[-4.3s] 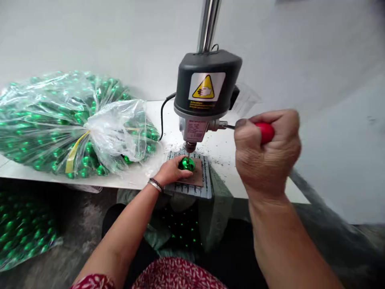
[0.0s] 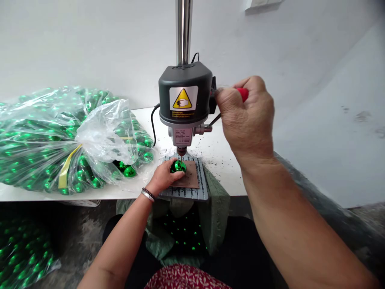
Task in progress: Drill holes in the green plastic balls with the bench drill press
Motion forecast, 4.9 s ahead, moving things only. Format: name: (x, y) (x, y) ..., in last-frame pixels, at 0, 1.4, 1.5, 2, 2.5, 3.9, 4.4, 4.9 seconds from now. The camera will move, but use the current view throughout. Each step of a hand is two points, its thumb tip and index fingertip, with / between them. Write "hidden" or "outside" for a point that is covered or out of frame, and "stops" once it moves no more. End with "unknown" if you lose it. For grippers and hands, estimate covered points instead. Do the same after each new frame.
drill press feed lever with red knob: (241, 94) (243, 118) (241, 128) (237, 144) (227, 164) (240, 98) (241, 100) (239, 96)
shiny green plastic ball: hidden hidden hidden hidden hidden (140, 182) (169, 175) (174, 173)
left hand: (182, 173)/(178, 160) (186, 178)/(182, 161) (186, 178)/(182, 161) (186, 178)/(182, 162) (186, 178)/(183, 164) (145, 188)/(141, 171) (172, 177)/(170, 169) (178, 181)/(178, 165)
right hand: (220, 88)/(228, 99) (221, 112)/(230, 118) (222, 120)/(229, 126) (221, 135)/(226, 141) (216, 149)/(222, 152) (222, 93)/(228, 103) (223, 95)/(229, 104) (221, 90)/(230, 100)

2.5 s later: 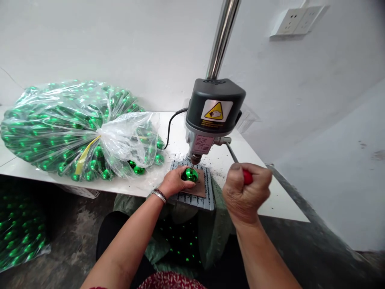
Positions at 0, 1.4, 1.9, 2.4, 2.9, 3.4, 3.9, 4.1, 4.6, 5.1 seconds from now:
drill press feed lever with red knob: (246, 176) (269, 116) (270, 118) (269, 114) (264, 95) (264, 96) (265, 97) (269, 103) (269, 136) (259, 155)
shiny green plastic ball: hidden (152, 180) (183, 179) (189, 178) (188, 172) (193, 173) (196, 175) (195, 175) (193, 175) (192, 175)
left hand: (194, 184)/(192, 169) (155, 186)/(152, 169) (182, 180)/(180, 172) (186, 185)/(187, 170) (186, 174)/(181, 166) (188, 178)/(185, 165) (193, 182)/(191, 166) stops
right hand: (237, 160)/(240, 164) (251, 108)/(255, 119) (253, 110)/(257, 119) (252, 105)/(260, 116) (248, 87)/(258, 103) (249, 88)/(260, 102) (248, 91)/(263, 104) (251, 95)/(264, 109) (253, 128)/(257, 137) (246, 146)/(249, 152)

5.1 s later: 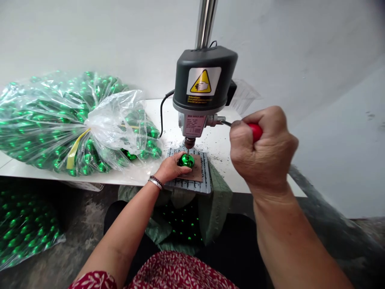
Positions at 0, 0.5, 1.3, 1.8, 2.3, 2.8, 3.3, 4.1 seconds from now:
drill press feed lever with red knob: (253, 132) (245, 148) (263, 86) (265, 86) (266, 84) (264, 85) (264, 87) (265, 89)
shiny green plastic ball: (186, 161) (186, 162) (183, 175) (188, 204) hidden hidden hidden hidden
shiny green plastic ball: hidden hidden hidden hidden (148, 165) (175, 167) (175, 168) (174, 180)
left hand: (190, 170)/(187, 154) (191, 171)/(189, 157) (184, 189)/(187, 166) (148, 157)/(152, 150) (152, 168)/(150, 156) (173, 164)/(176, 163) (179, 173)/(173, 159) (181, 184)/(176, 170)
right hand: (239, 123)/(242, 130) (232, 138)/(234, 143) (241, 78)/(249, 90) (242, 80)/(250, 92) (245, 78)/(251, 91) (243, 77)/(249, 89) (242, 81)/(254, 90) (243, 84)/(251, 92)

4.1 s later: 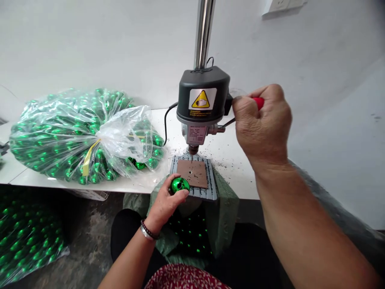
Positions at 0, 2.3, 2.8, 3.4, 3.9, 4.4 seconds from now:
shiny green plastic ball: hidden hidden hidden hidden (169, 181) (178, 173)

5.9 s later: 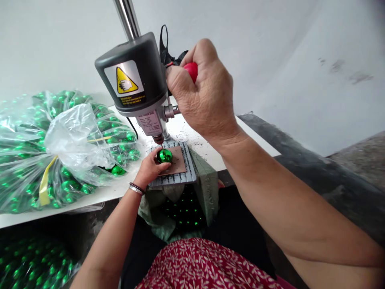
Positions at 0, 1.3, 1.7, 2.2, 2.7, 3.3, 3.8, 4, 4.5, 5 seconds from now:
drill press feed lever with red knob: (190, 71) (198, 118) (198, 133) (198, 135) (196, 73) (195, 72) (194, 75) (197, 75) (194, 75) (193, 75)
shiny green plastic ball: (164, 157) (169, 158) (169, 159) (169, 159) (170, 187) hidden hidden hidden hidden hidden
shiny green plastic ball: hidden hidden hidden hidden hidden hidden (140, 172) (139, 176) (140, 174) (160, 160)
left hand: (169, 164)/(164, 149) (173, 166)/(168, 150) (173, 166)/(168, 151) (173, 166)/(167, 151) (164, 196)/(164, 171) (141, 162)/(136, 151) (141, 175)/(137, 167) (140, 181)/(133, 169) (136, 173)/(139, 164) (164, 159)/(163, 154)
right hand: (169, 68)/(186, 73) (180, 111)/(189, 116) (183, 125)/(189, 129) (183, 125)/(189, 126) (176, 74)/(185, 80) (175, 74)/(186, 81) (174, 73)/(185, 81) (175, 75)/(185, 80) (174, 73)/(184, 81) (171, 69)/(183, 81)

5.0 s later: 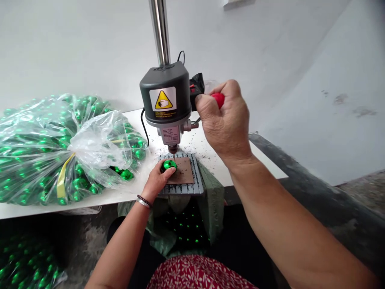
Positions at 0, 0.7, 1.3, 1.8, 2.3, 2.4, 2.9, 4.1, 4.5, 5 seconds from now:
drill press feed lever with red knob: (217, 100) (218, 101) (210, 100) (212, 113) (210, 134) (209, 137) (208, 147) (210, 114) (211, 102) (212, 101)
shiny green plastic ball: (169, 168) (174, 167) (177, 167) (177, 167) (178, 167) (178, 167) (178, 167) hidden hidden hidden
shiny green plastic ball: hidden hidden hidden hidden hidden hidden hidden (129, 177) (135, 193) (166, 169)
left hand: (174, 168)/(172, 163) (180, 171)/(176, 161) (182, 172)/(176, 161) (183, 172)/(176, 161) (183, 173)/(176, 163) (183, 173)/(176, 162) (183, 173)/(177, 163) (131, 182)/(131, 175) (126, 189)/(137, 180) (171, 173)/(164, 161)
right hand: (199, 93)/(207, 102) (200, 91)/(207, 101) (197, 79)/(203, 101) (205, 98)/(201, 109) (207, 126)/(206, 134) (207, 132)/(205, 137) (206, 144)/(205, 148) unknown

